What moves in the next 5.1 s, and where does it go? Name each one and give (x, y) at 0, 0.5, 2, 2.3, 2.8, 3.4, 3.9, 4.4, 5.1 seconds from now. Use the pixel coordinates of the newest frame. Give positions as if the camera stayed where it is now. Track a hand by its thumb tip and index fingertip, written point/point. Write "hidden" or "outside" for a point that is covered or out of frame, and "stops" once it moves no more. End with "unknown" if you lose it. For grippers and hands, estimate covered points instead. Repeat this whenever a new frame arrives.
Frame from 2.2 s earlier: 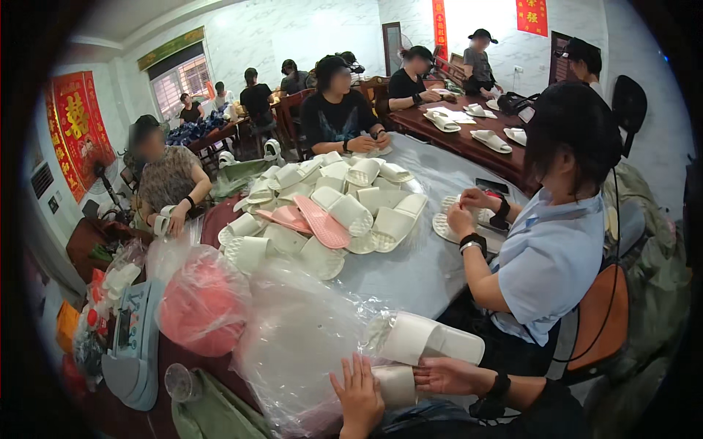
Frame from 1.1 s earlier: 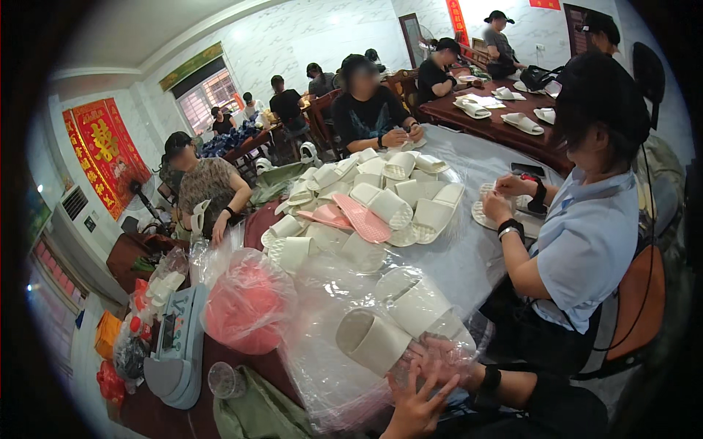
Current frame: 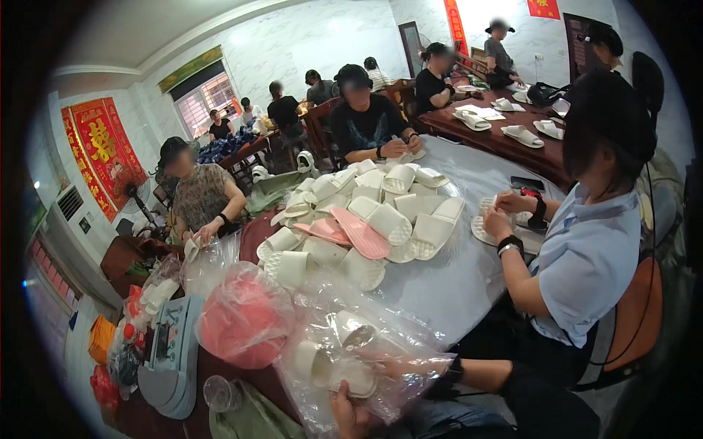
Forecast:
pair of white slippers: (343, 357) (330, 352) (332, 374) (334, 372) (330, 364) (332, 371) (321, 365) (321, 354) (320, 352)
clear plastic bag: (360, 346) (346, 354) (360, 362) (363, 360) (361, 353) (362, 360) (346, 362) (348, 351) (348, 351)
left hand: (350, 389)/(356, 380) (339, 380)/(330, 373) (344, 405)/(343, 400) (345, 402)/(338, 397) (326, 391)/(322, 395) (344, 401)/(342, 405) (330, 393)/(339, 387) (345, 386)/(338, 377) (345, 387)/(332, 376)
right hand: (373, 370)/(356, 350) (412, 385)/(392, 381) unknown

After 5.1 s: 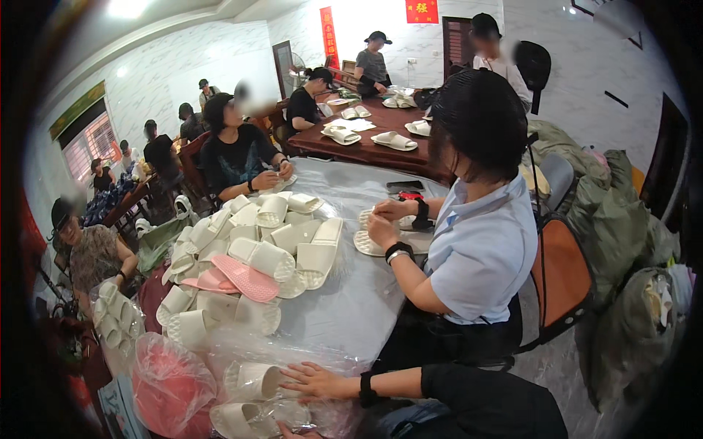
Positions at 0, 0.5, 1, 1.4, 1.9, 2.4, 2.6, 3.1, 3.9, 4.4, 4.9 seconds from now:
pair of white slippers: (255, 402) (264, 411) (265, 421) (277, 422) outside outside hidden hidden hidden hidden hidden
clear plastic bag: (280, 393) (279, 404) (272, 419) (280, 427) outside outside hidden hidden hidden hidden hidden
left hand: (295, 427)/(278, 420) (268, 438)/(286, 426) outside outside outside outside outside outside (337, 430)/(309, 421) stops
right hand: (300, 401)/(280, 383) (265, 385)/(253, 373) outside/(275, 415) (320, 392)/(296, 395) outside outside outside (291, 429)/(280, 420) (283, 363)/(277, 356) (274, 307)/(274, 289) (266, 299)/(265, 287)

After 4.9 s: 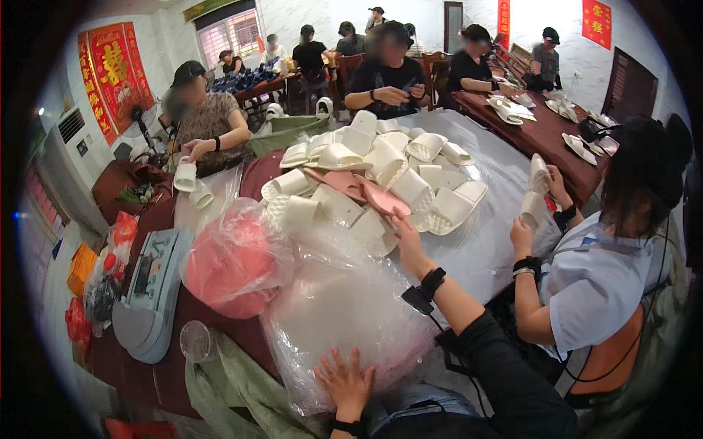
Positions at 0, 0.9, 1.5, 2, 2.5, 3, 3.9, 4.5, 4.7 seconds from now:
pink slipper: (382, 198) (414, 224) (440, 214) (440, 214) (418, 222) (425, 190) (377, 265) (401, 283) (402, 286)
pink slipper: (341, 183) (341, 183) (341, 183) (341, 183) (341, 183) (366, 220) (334, 297) (355, 318) (355, 318)
right hand: (391, 219)/(393, 208) (425, 252)/(450, 222) (430, 234)/(447, 184) (396, 271)/(395, 261) (427, 240)/(438, 220) (433, 231)/(429, 217) (386, 281)/(384, 266) (424, 303)/(441, 291) (432, 306)/(446, 295)

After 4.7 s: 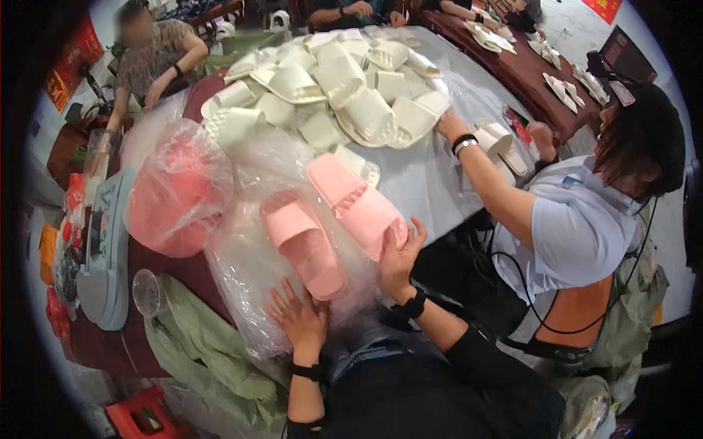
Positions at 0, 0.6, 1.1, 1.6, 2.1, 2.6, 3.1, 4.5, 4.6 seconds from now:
pink slipper: (356, 206) (350, 213) (350, 213) (350, 213) (350, 213) (350, 213) (350, 213) (338, 216) (338, 216)
left hand: (322, 304)/(302, 287) (311, 308)/(285, 288) (310, 307)/(282, 288) (316, 307)/(290, 286) (317, 305)/(296, 286) (321, 308)/(293, 287) (323, 309)/(295, 290) stops
right hand: (391, 230)/(407, 217) (408, 235)/(442, 201) (427, 234)/(470, 210) (317, 271)/(305, 241) (310, 245)/(306, 220) (319, 273)/(300, 244) (388, 312)/(381, 304) (311, 243)/(297, 222) (310, 242)/(296, 220)

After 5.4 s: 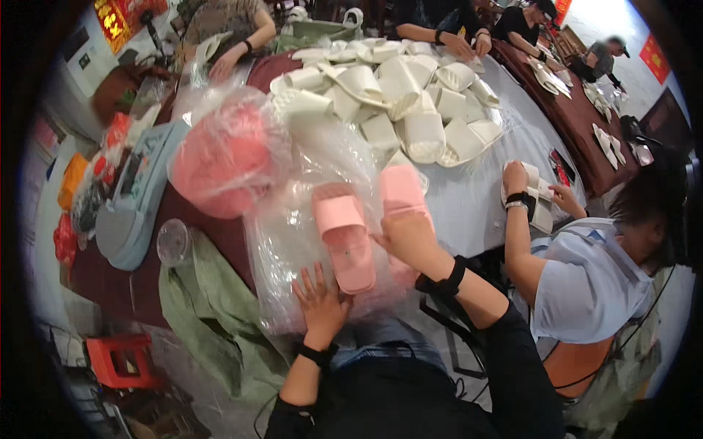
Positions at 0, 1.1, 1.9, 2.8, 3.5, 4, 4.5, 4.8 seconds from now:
pink slipper: (404, 209) (312, 193) (296, 238) (293, 277) (345, 362) (346, 347) (355, 314) (350, 289)
pink slipper: (344, 236) (344, 236) (344, 236) (342, 249) (352, 316) (359, 302) (391, 284) (395, 272)
clear plastic bag: (324, 252) (324, 252) (324, 252) (324, 252) (344, 245) (346, 232) stops
left hand: (349, 296)/(335, 270) (353, 295)/(337, 269) (352, 297)/(342, 280) (340, 309)/(334, 283) (275, 275)/(258, 243) (289, 272)/(282, 250) (296, 278)/(287, 258) (309, 276)/(298, 252)
right hand: (373, 244)/(389, 237) (342, 239)/(338, 226) (313, 268)/(306, 248) (326, 303)/(314, 262) (376, 368)/(339, 341) (376, 359)/(349, 323) (377, 338)/(375, 310) (362, 314)/(371, 287)

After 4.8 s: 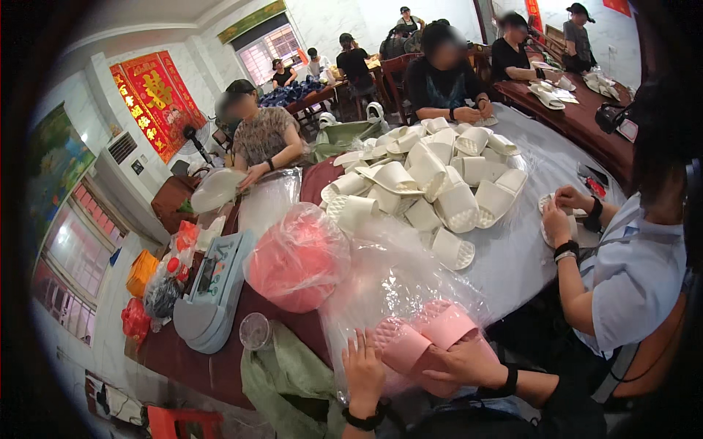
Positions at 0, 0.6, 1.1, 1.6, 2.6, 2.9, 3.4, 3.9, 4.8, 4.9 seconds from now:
pink slipper: (417, 356) (392, 321) (390, 313) (365, 323) (368, 321) (367, 321) (368, 321) (369, 322) (359, 311) (356, 311)
pink slipper: (455, 333) (439, 312) (433, 303) (407, 303) (411, 304) (412, 305) (411, 306) (409, 305) (402, 303) (403, 305)
left hand: (378, 349)/(366, 330) (426, 367)/(417, 346) (409, 388)/(354, 351) (400, 353)/(401, 344) (401, 357)/(401, 347) (401, 357)/(399, 346) (398, 357)/(397, 345) (399, 356)/(397, 342) (385, 346)/(382, 340) (392, 355)/(383, 331)
right hand: (429, 374)/(434, 350) (411, 358)/(413, 320) (406, 331)/(408, 317) (390, 338)/(388, 324) (400, 349)/(394, 335) (397, 348)/(390, 332) (400, 350)/(394, 339) (397, 347)/(391, 327) (388, 334)/(383, 313) (385, 331)/(381, 312)

